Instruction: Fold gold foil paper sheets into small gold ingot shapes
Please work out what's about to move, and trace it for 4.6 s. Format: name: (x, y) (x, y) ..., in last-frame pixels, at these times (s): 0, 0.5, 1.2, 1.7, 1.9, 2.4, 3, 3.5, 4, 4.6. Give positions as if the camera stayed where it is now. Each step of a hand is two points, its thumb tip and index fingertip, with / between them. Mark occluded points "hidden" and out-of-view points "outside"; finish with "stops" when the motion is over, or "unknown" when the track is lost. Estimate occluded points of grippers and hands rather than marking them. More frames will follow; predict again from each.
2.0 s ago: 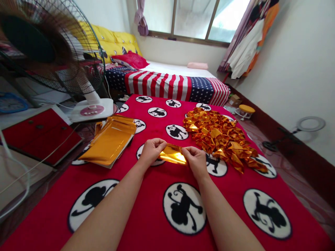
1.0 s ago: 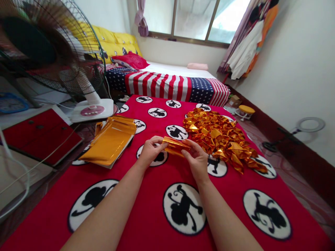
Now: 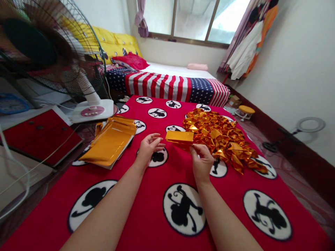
gold foil paper sheet with grey back: (180, 140) (173, 142) (171, 148) (169, 150) (168, 151) (168, 151) (169, 149) (171, 148) stops
left hand: (162, 138)/(160, 135) (174, 148)/(170, 134) (167, 144)/(168, 142) (167, 145)/(166, 143) (168, 147)/(168, 144) (167, 151)/(167, 148) (162, 151)/(164, 140) (165, 158)/(168, 153) (171, 152)/(167, 158) unknown
right hand: (192, 147)/(190, 146) (180, 153)/(176, 152) (190, 147)/(190, 139) (183, 155)/(176, 150) (179, 157)/(174, 155) (172, 160)/(168, 158) (174, 156)/(171, 158) (176, 154)/(173, 154) (176, 155)/(173, 155) (177, 156)/(178, 160)

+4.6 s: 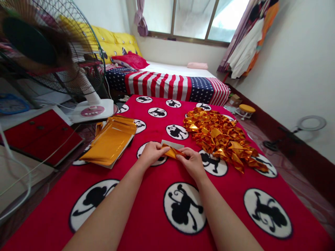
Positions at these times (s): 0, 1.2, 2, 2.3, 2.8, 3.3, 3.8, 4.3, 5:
right hand: (177, 155)/(178, 159) (183, 148)/(183, 151) (185, 148)/(184, 154) (184, 151)/(183, 155) (185, 150)/(184, 155) (184, 151)/(183, 155) (184, 150)/(184, 156) (183, 151)/(182, 156) (185, 153)/(182, 153)

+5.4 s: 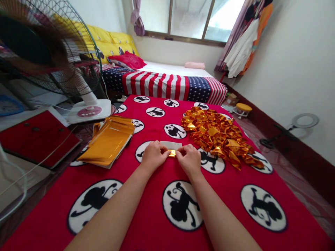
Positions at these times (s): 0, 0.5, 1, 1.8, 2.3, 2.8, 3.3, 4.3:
left hand: (168, 150)/(167, 152) (168, 153)/(167, 152) (165, 154)/(167, 152) (163, 153)/(167, 151) (160, 158)/(167, 151) (162, 156)/(167, 151) stops
right hand: (178, 151)/(178, 153) (173, 153)/(178, 153) (183, 156)/(178, 153) (181, 154)/(178, 153) (184, 160)/(178, 153) (183, 157)/(178, 151) (182, 151)/(179, 150) (181, 154)/(178, 152)

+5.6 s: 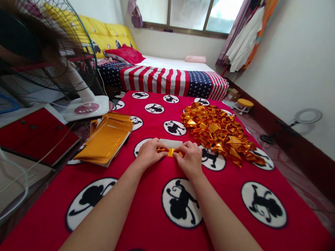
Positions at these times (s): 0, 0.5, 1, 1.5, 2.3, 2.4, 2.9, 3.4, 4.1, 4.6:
gold foil paper sheet with grey back: (171, 148) (171, 148) (170, 147) (170, 148) (171, 148) (170, 148) (170, 148) (169, 149) (171, 157) (170, 156)
left hand: (167, 153)/(168, 149) (165, 153)/(168, 150) (163, 152)/(167, 151) (167, 151)/(170, 150) (168, 151)/(167, 138) (167, 150)/(167, 138) (162, 147)/(162, 137) (162, 146)/(163, 137) (171, 161)/(172, 159) (171, 172)/(173, 166)
right hand: (175, 153)/(176, 152) (179, 155)/(178, 154) (169, 156)/(172, 144) (164, 171)/(175, 151) (162, 169)/(174, 150) (156, 171)/(169, 148) (165, 168)/(176, 150) (179, 146)/(182, 138) (182, 161)/(181, 160) (176, 171)/(173, 168)

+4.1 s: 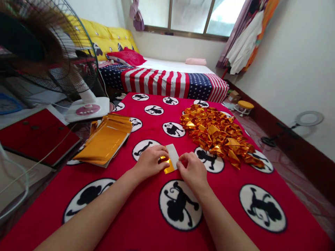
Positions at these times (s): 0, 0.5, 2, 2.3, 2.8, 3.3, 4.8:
left hand: (169, 163)/(170, 161) (168, 173)/(171, 168) (167, 167)/(169, 168) (168, 165)/(169, 167) (169, 165)/(167, 167) (169, 163)/(167, 166) (169, 162)/(166, 165)
right hand: (180, 162)/(179, 162) (174, 173)/(171, 170) (179, 169)/(177, 170) stops

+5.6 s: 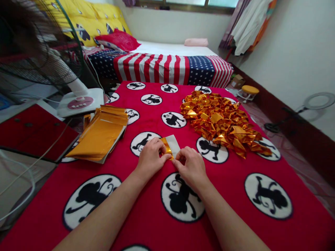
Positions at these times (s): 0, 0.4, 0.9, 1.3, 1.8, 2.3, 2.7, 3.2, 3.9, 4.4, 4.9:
left hand: (169, 155)/(164, 154) (170, 155)/(166, 154) (170, 154)/(167, 153) (170, 151)/(171, 153) stops
right hand: (174, 160)/(178, 162) (174, 160)/(173, 157) (177, 156)/(176, 153) (179, 153)/(180, 143) (180, 153)/(180, 145) (186, 152)/(177, 150) (184, 156)/(176, 152) (182, 157)/(174, 156) (180, 154)/(175, 155) (176, 155)/(171, 155) (172, 157)/(169, 157)

